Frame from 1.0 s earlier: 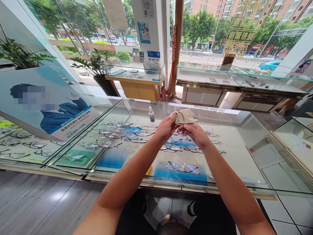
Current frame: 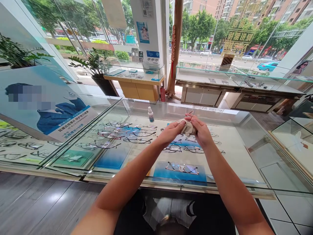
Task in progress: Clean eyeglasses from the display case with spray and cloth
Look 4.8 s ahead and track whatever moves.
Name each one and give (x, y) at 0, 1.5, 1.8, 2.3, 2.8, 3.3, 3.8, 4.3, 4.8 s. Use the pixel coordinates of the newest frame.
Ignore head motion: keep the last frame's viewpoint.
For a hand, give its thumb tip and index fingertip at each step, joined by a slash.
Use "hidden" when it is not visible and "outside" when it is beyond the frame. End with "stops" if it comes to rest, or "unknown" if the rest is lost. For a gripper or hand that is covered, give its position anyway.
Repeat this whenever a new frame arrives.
beige cleaning cloth: hidden (187, 134) (190, 132) (186, 134) (186, 133) (188, 131) (187, 133) (186, 134) (170, 113)
thin eyeglasses with red temples: (190, 119) (188, 119) (188, 123) (188, 121) (188, 121) (187, 121) (186, 123) (186, 122) (196, 117)
right hand: (191, 118)/(185, 120) (188, 121)/(182, 122) (190, 120)/(185, 121) (187, 121)/(182, 121) (188, 120)/(182, 119) (191, 118)/(182, 118) (188, 120)/(182, 120) (187, 120)/(183, 121) (201, 115)/(194, 114)

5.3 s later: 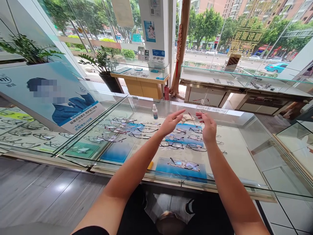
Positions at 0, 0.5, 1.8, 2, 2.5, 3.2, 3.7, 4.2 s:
thin eyeglasses with red temples: (199, 114) (191, 116) (187, 115) (185, 114) (194, 89) (201, 77) (199, 78) (196, 79)
left hand: (183, 115)/(186, 110) (191, 125)/(187, 107) (186, 118)/(178, 107) (184, 115)/(175, 107) (189, 91)/(175, 81) (191, 83)/(183, 69) (192, 82)/(182, 67) (193, 83)/(184, 68)
right hand: (203, 114)/(195, 114) (196, 119)/(190, 124) (196, 121)/(196, 112) (194, 122)/(198, 111) (206, 95)/(214, 80) (215, 85)/(220, 74) (213, 87)/(217, 75) (211, 88)/(214, 77)

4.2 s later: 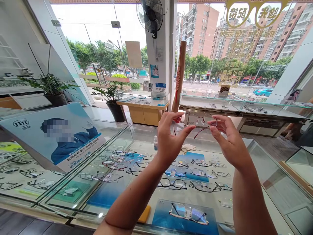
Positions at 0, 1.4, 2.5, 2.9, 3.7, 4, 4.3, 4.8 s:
left hand: (195, 126)/(186, 116) (188, 123)/(184, 112) (191, 123)/(184, 113) (190, 122)/(182, 107) (189, 121)/(179, 109) stops
right hand: (211, 128)/(212, 118) (211, 127)/(215, 116) (214, 127)/(216, 115) (212, 125)/(215, 113) (210, 126)/(212, 112) (214, 123)/(213, 110) (218, 118)/(209, 114) (215, 119)/(206, 117)

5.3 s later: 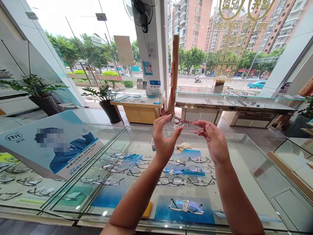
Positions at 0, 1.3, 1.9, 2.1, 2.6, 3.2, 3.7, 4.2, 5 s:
thin eyeglasses with red temples: (186, 125) (161, 201) (144, 218) (144, 215) (150, 198) (140, 191) (138, 186) (141, 185) (137, 183)
black-framed eyeglasses: hidden hidden hidden hidden (139, 182) hidden hidden hidden (149, 172)
left hand: (181, 128)/(171, 116) (171, 189)/(166, 174) (160, 203)/(152, 180) (162, 203)/(148, 176) (159, 199)/(162, 198) (141, 190)/(139, 193) (135, 188)/(135, 191) (138, 183)/(139, 186) (142, 172)/(142, 174)
right hand: (205, 124)/(198, 122) (179, 189)/(180, 193) (166, 203)/(168, 206) (166, 201)/(168, 204) (161, 199)/(158, 197) (198, 191)/(196, 187) (220, 191)/(221, 189) (218, 190)/(219, 189) (218, 192)/(220, 196)

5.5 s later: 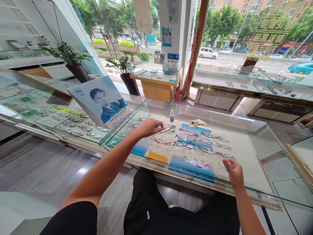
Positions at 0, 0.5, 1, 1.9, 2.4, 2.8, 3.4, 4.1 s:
black-framed eyeglasses: (168, 129) (195, 114) (201, 116) (201, 118) (208, 118) (202, 115) (200, 113) (203, 119)
left hand: (162, 129)/(162, 130) (196, 115)/(192, 116) (201, 117)/(199, 119) (199, 119)/(198, 122) (201, 121)/(200, 123) (194, 114)/(193, 116) (192, 113)/(191, 115) (200, 120)/(200, 122)
right hand: (223, 159)/(227, 166) (215, 122)/(211, 131) (203, 118)/(201, 121) (214, 119)/(216, 117) (205, 120)/(208, 116) (208, 121)/(211, 115) (205, 121)/(206, 117) (198, 123)/(197, 121)

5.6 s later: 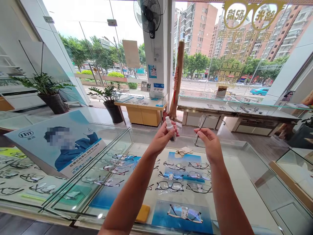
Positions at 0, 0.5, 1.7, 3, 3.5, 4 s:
beige cleaning cloth: (183, 151) (183, 151) (183, 151) (183, 151) (183, 151) (188, 144)
black-framed eyeglasses: (202, 129) (192, 133) (199, 128) (199, 128) (200, 127) (202, 126)
small spray bottle: (170, 129) (173, 134) (184, 140) (168, 142) stops
left hand: (176, 130)/(174, 126) (169, 123)/(176, 140) (186, 134)/(185, 145) (168, 147)/(167, 142) (191, 159)/(188, 155) (184, 151)/(185, 148)
right hand: (198, 132)/(195, 132) (188, 138)/(186, 140) (196, 130)/(194, 133) (198, 130)/(196, 132) stops

